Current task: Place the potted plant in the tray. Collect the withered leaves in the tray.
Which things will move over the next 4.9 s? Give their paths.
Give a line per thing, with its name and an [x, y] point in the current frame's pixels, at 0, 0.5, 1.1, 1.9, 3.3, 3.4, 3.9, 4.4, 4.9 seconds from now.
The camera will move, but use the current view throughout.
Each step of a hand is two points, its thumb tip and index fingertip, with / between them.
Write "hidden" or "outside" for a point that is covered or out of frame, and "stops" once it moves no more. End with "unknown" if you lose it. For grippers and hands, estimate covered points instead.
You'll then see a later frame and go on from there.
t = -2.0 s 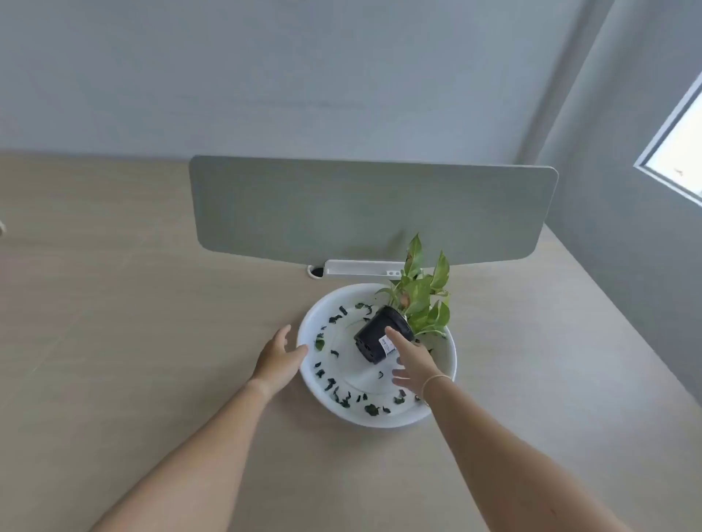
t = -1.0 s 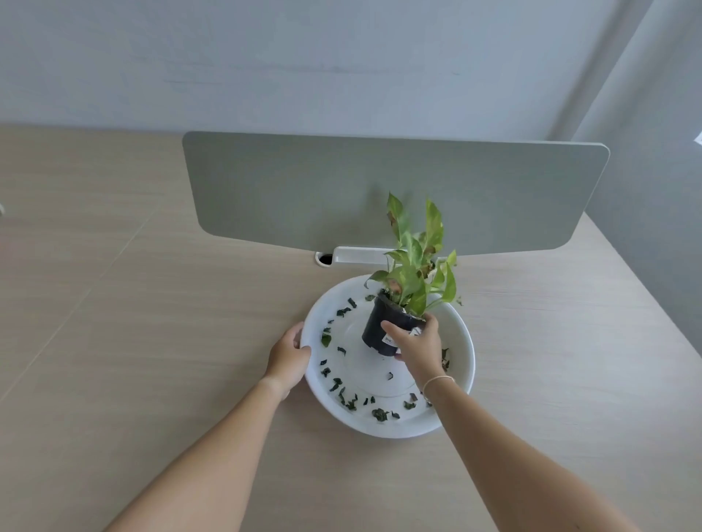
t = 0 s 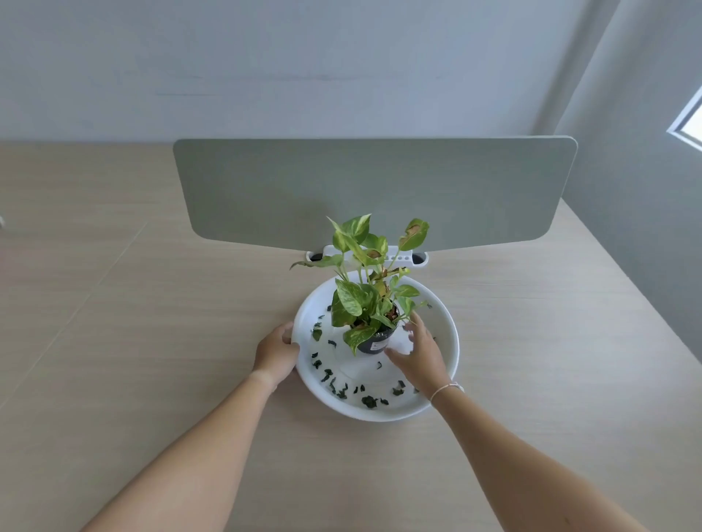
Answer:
bunch of dark withered leaf scraps: [331, 383] [331, 383] [340, 393] [350, 392] [353, 392] [351, 384] [348, 374] [336, 379] [331, 366]
bunch of dark withered leaf scraps: [375, 400] [375, 400] [375, 400] [370, 402] [395, 384] [401, 379] [414, 373] [413, 377] [398, 372]
left hand: [291, 348]/[299, 323] [309, 353]/[314, 334] [331, 369]/[325, 362] [356, 389]/[354, 377] [355, 383]/[361, 385] [358, 374]/[358, 373] [349, 371]/[350, 365] [347, 356]/[339, 364] [337, 335]/[338, 357]
right hand: [385, 345]/[408, 307] [408, 373]/[414, 363] [399, 389]/[405, 369] [368, 397]/[389, 376] [391, 381]/[390, 376] [393, 377]/[389, 371] [414, 372]/[409, 364] [410, 370]/[406, 370] [384, 364]/[399, 390]

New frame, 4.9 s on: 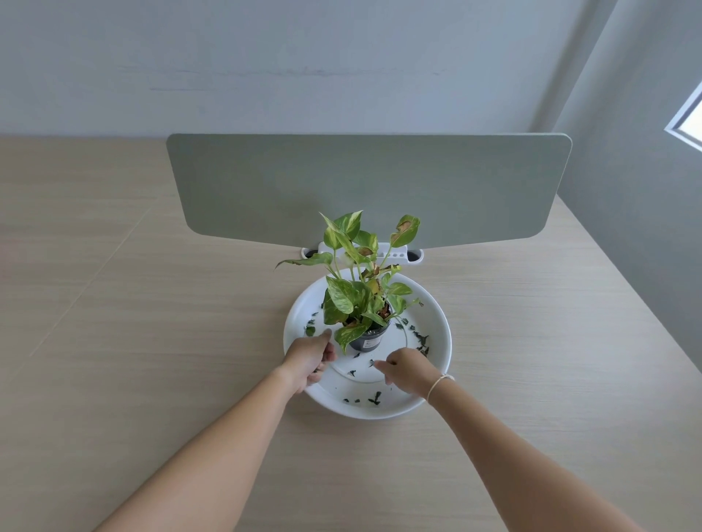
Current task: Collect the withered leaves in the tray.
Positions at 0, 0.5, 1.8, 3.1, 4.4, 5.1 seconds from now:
left hand: [330, 330]/[330, 352] [315, 360]/[314, 369] [344, 360]/[336, 364] [334, 365]/[342, 363] [349, 358]/[340, 355] [351, 354]/[349, 363]
right hand: [377, 360]/[391, 386] [364, 395]/[390, 389] [389, 368]/[390, 375] [374, 364]/[369, 356] [381, 371]/[378, 378] [372, 377]/[371, 379]

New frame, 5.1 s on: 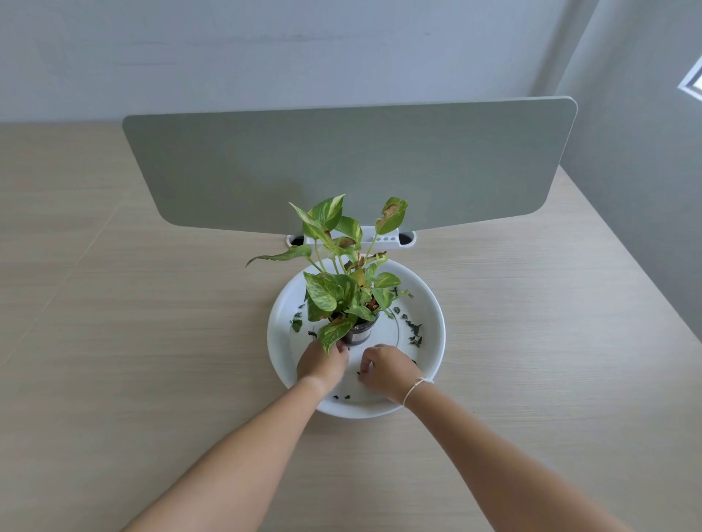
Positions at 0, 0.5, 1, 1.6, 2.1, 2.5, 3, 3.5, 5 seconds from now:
bunch of dark withered leaf scraps: hidden [380, 364] [386, 370] [387, 369] [388, 369] [389, 368] [392, 371] [393, 372] hidden
left hand: [340, 347]/[338, 357] [328, 351]/[326, 351] [311, 361]/[323, 355] [347, 363]/[336, 374] [342, 363]/[333, 373] [337, 356]/[331, 355] [328, 360]/[322, 358] [321, 370]/[322, 360] [338, 386]/[333, 394]
right hand: [362, 371]/[361, 373] [375, 358]/[378, 360] [386, 364]/[375, 374] [379, 368]/[380, 373] [380, 365]/[380, 370] [381, 364]/[380, 370] [384, 369]/[384, 375] [387, 370]/[386, 376] [389, 352]/[399, 373]

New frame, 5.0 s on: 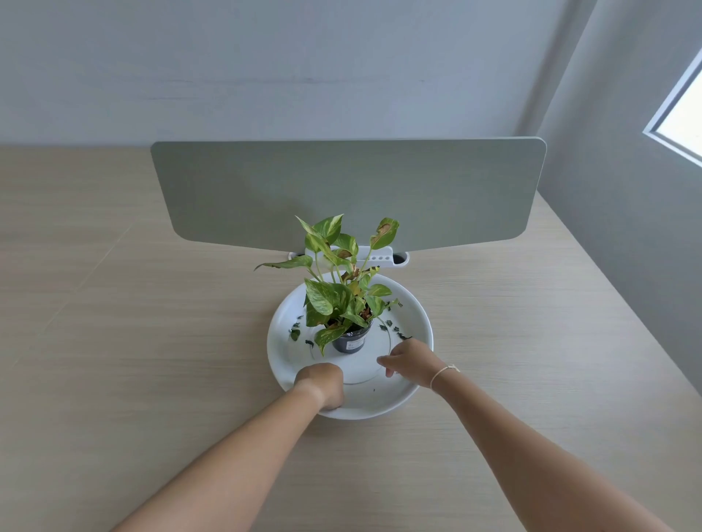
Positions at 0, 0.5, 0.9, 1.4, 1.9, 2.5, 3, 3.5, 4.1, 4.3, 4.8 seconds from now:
left hand: [332, 392]/[327, 398] [341, 394]/[330, 391] [330, 385]/[320, 378] [331, 397]/[326, 393] [344, 382]/[332, 384] [321, 378]/[325, 370] [333, 381]/[337, 395] [328, 397]/[324, 392] [326, 395]/[324, 391] [329, 396]/[325, 390] [347, 384]/[332, 373]
right hand: [381, 359]/[390, 378] [388, 355]/[394, 374] [388, 356]/[393, 374] [386, 356]/[392, 374] [387, 358]/[392, 376] [387, 357]/[393, 376] [388, 356]/[393, 375] [386, 357]/[391, 376] [389, 356]/[395, 374] [395, 352]/[400, 371] [407, 358]/[409, 358]

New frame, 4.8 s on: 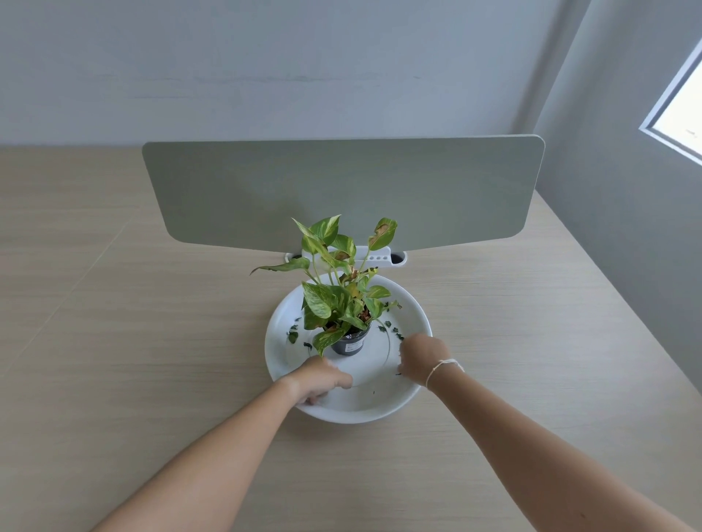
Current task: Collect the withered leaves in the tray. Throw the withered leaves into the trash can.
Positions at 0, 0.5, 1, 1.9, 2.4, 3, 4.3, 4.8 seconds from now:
bunch of dark withered leaf scraps: hidden [323, 390] [329, 381] [323, 384] [323, 382] [332, 387] outside outside
bunch of dark withered leaf scraps: hidden hidden [395, 358] hidden hidden hidden outside outside
left hand: [347, 387]/[331, 377] [348, 375]/[338, 371] [340, 367]/[338, 369] [323, 380]/[329, 370] [324, 378]/[331, 370] [334, 380]/[341, 375] outside outside
right hand: [407, 360]/[409, 359] [409, 356]/[403, 359] [386, 351]/[390, 348] [370, 386]/[386, 377] [370, 386]/[386, 370] [393, 359]/[389, 366] outside outside

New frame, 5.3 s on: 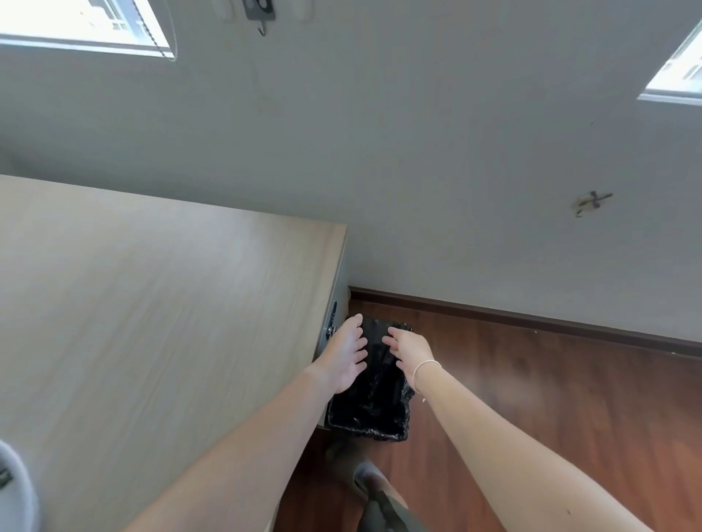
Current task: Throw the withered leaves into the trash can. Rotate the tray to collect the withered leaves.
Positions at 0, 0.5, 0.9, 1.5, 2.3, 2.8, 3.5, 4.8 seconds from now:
round white tray: [14, 491] [14, 491] [14, 491] [14, 491] outside outside outside outside
left hand: [365, 317]/[361, 329] [362, 313]/[356, 323] [327, 294]/[328, 300] outside/[11, 434] outside outside outside outside
right hand: [391, 333]/[385, 334] [395, 311]/[390, 310] [374, 284]/[371, 285] [60, 355]/[75, 360] outside [4, 492]/outside outside [12, 512]/[12, 503]

